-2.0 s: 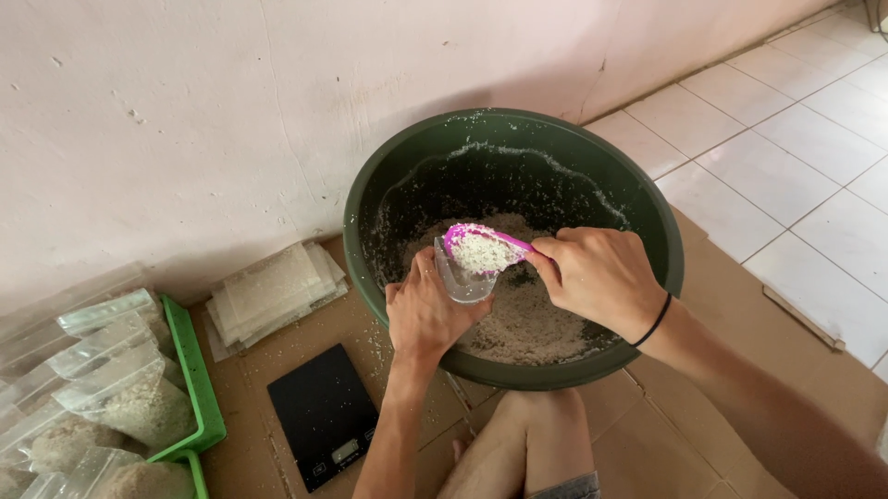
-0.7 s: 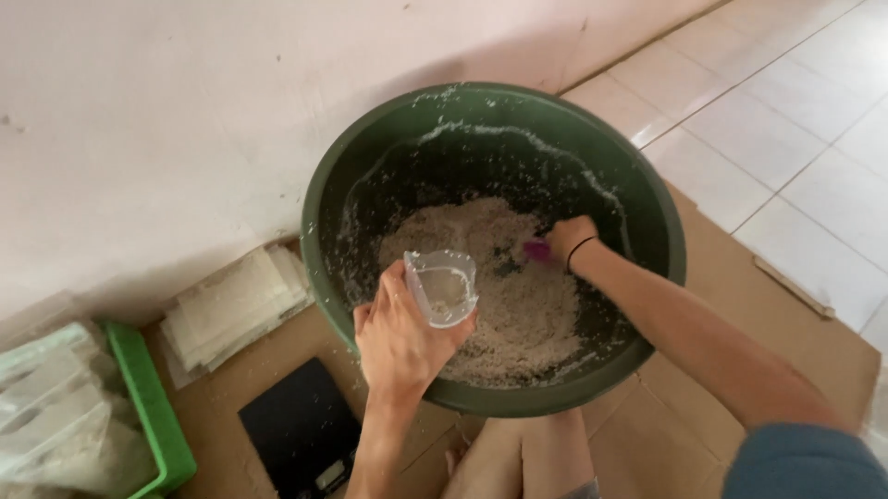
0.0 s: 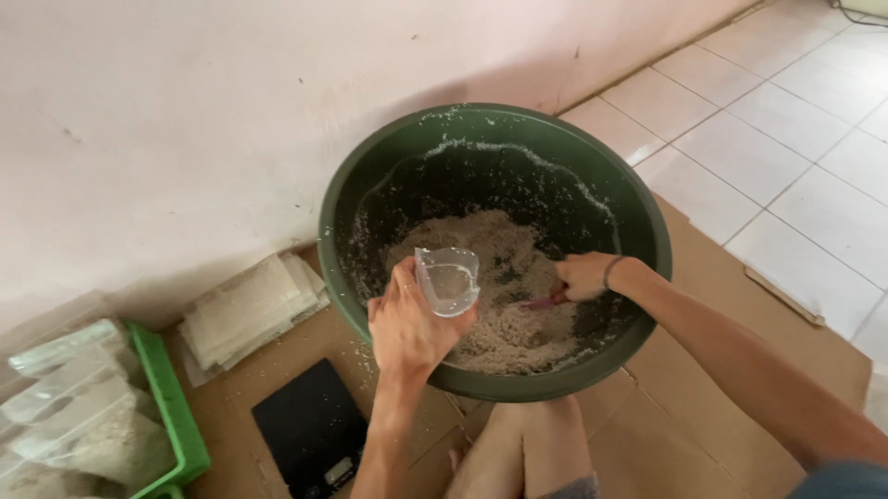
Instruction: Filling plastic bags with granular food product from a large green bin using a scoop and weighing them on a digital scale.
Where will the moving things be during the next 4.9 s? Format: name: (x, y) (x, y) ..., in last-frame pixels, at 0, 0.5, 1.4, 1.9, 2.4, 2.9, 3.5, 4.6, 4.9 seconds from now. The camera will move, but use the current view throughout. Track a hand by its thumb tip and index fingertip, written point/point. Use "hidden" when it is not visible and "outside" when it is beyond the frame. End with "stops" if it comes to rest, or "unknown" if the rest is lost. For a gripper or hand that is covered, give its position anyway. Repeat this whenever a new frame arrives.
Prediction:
pink plastic scoop: (538, 302) (530, 261) (487, 243) (482, 248) (481, 252) (478, 252) (483, 258) (534, 295) (530, 302)
right hand: (570, 293)/(582, 293) (571, 257)/(560, 269) (545, 251)/(523, 243) (537, 259)/(520, 245) (534, 262)/(524, 261) (534, 264)/(517, 254) (535, 272)/(522, 259) (541, 285)/(549, 282) (547, 289)/(561, 299)

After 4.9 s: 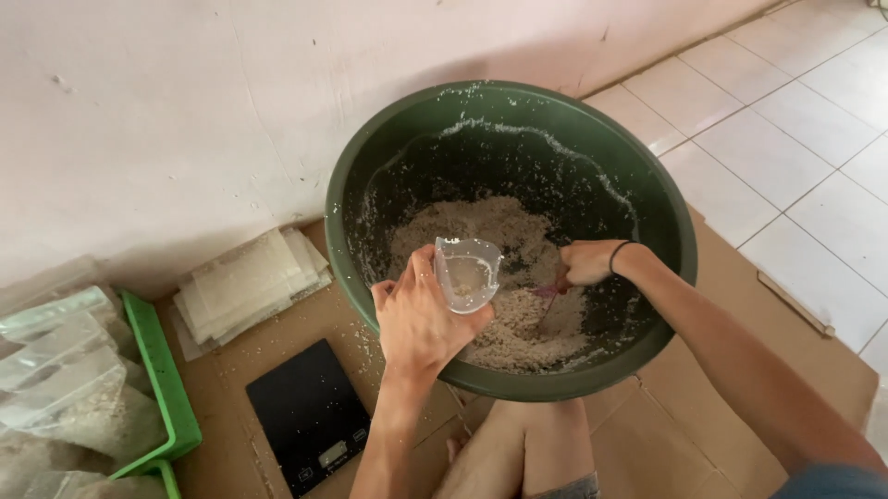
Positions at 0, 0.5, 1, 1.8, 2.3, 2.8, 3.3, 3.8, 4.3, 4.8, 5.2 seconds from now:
pink plastic scoop: (541, 294) (545, 229) (511, 242) (499, 242) (496, 246) (494, 248) (519, 205) (551, 273) (543, 291) (540, 254) (527, 219)
right hand: (560, 282)/(574, 293) (597, 235)/(581, 240) (572, 252)/(552, 251) (557, 255)/(542, 244) (553, 262)/(536, 250) (554, 272)/(541, 256) (571, 233)/(558, 227) (570, 261)/(573, 261) (555, 294)/(564, 279) (586, 255)/(571, 260) (595, 229)/(570, 227)

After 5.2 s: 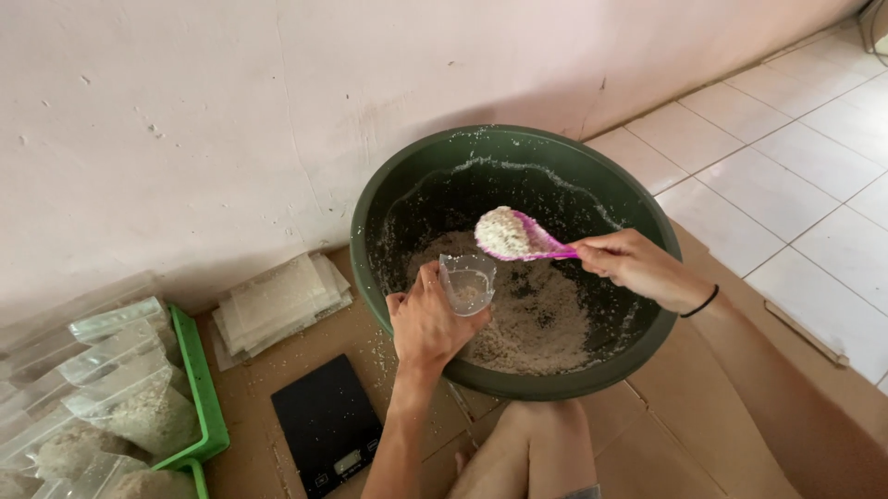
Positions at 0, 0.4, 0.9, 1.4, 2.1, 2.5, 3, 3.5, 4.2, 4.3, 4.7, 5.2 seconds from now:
pink plastic scoop: (526, 240) (501, 260) (498, 259) (498, 258) (496, 262) (497, 253) (569, 284) (529, 305) (535, 275) (532, 257) (513, 245) (502, 256)
right hand: (585, 247)/(565, 247) (562, 269)/(543, 266) (554, 274)/(535, 257) (554, 280)/(536, 269) (553, 285)/(531, 267) (556, 277)/(540, 261) (591, 273)/(596, 271) (541, 293)/(546, 284) (578, 264)/(565, 275) (583, 248)/(568, 259) (570, 254)/(555, 252) (553, 268)/(532, 251)

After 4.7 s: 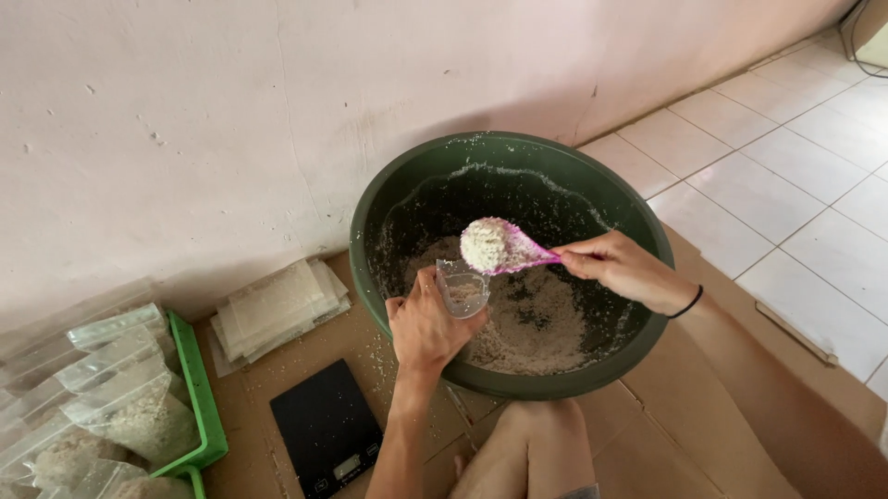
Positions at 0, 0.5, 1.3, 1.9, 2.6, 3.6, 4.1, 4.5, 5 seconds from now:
pink plastic scoop: (512, 249) (501, 260) (498, 264) (494, 272) (529, 334) (524, 330) (524, 330) (524, 330) (532, 336)
clear zip bag of grains: (463, 290) (464, 292) (463, 293) (463, 294) (476, 304) (461, 310) (465, 311) (455, 315) (459, 306)
left hand: (487, 306)/(438, 274) (487, 306)/(438, 275) (488, 308)/(439, 276) (487, 311)/(437, 280) (491, 326)/(448, 287) (419, 298)/(427, 297) (424, 308)/(428, 311) (422, 303)/(422, 306) (429, 301)/(429, 298)
right hand: (569, 258)/(554, 257) (552, 272)/(531, 256) (555, 283)/(534, 267) (547, 293)/(528, 278) (548, 331)/(565, 329) (501, 306)/(495, 305) (503, 293)/(502, 300) (497, 319)/(497, 324) (544, 322)/(538, 308)

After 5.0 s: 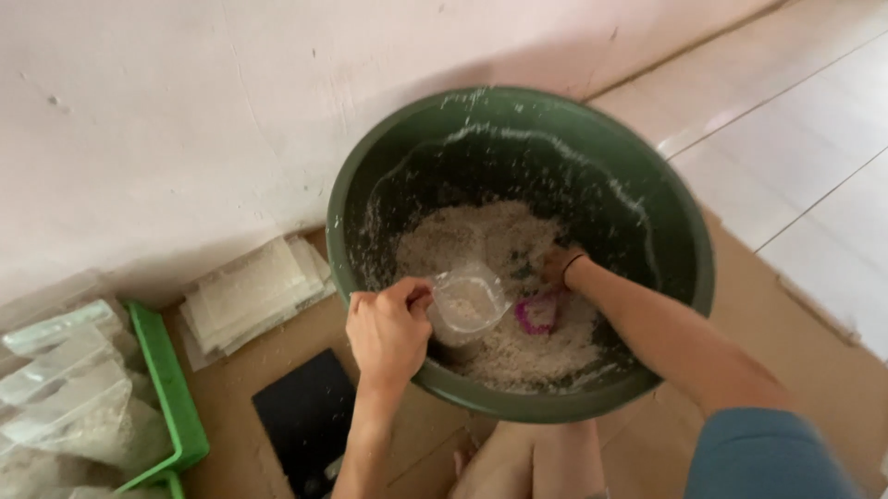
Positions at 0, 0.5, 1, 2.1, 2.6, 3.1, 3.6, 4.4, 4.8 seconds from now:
pink plastic scoop: (538, 310) (545, 283) (546, 288) (536, 252) (514, 260) stops
left hand: (428, 300)/(428, 297) (428, 301)/(429, 292) (432, 295)/(433, 284) (435, 284)/(425, 275) (434, 282)/(430, 277) (436, 286)/(432, 278) stops
right hand: (552, 296)/(545, 280) (565, 261)/(564, 250) (553, 285)/(557, 277) (589, 261)/(575, 272) (573, 266)/(568, 271) (565, 269)/(571, 266) (562, 273)/(567, 265) (560, 275)/(563, 266) (558, 278)/(560, 268)

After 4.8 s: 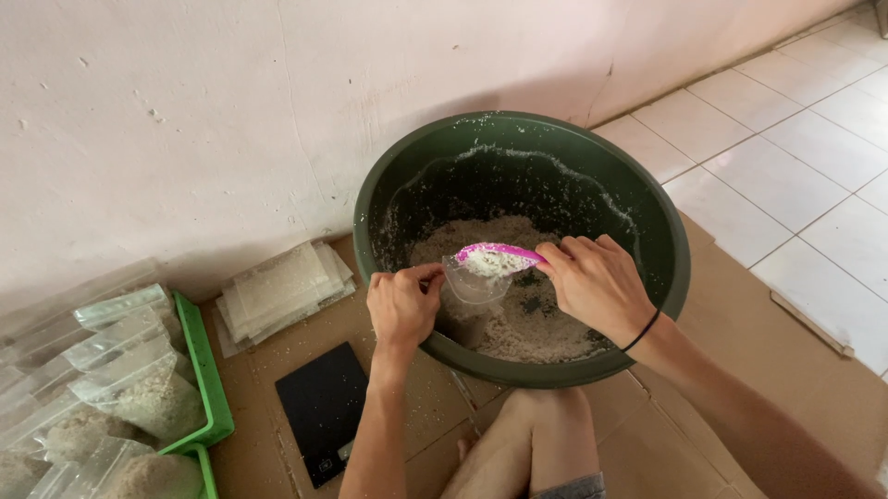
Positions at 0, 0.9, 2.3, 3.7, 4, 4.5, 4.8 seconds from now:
pink plastic scoop: (502, 256) (547, 295) (539, 318) stops
clear zip bag of grains: (473, 288) (472, 291) (407, 226) (327, 384) (341, 383) stops
left hand: (439, 277)/(438, 268) (438, 277)/(438, 269) (344, 222)/(345, 219) (294, 401)/(291, 401) (280, 440)/(277, 432) (291, 435)/(290, 425) (294, 435)/(293, 425)
right hand: (543, 265)/(546, 260) (584, 295)/(593, 302) (450, 182)/(457, 184) (351, 361)/(346, 361) (378, 373)/(369, 368) (379, 383)/(372, 381) (376, 386)/(369, 386)

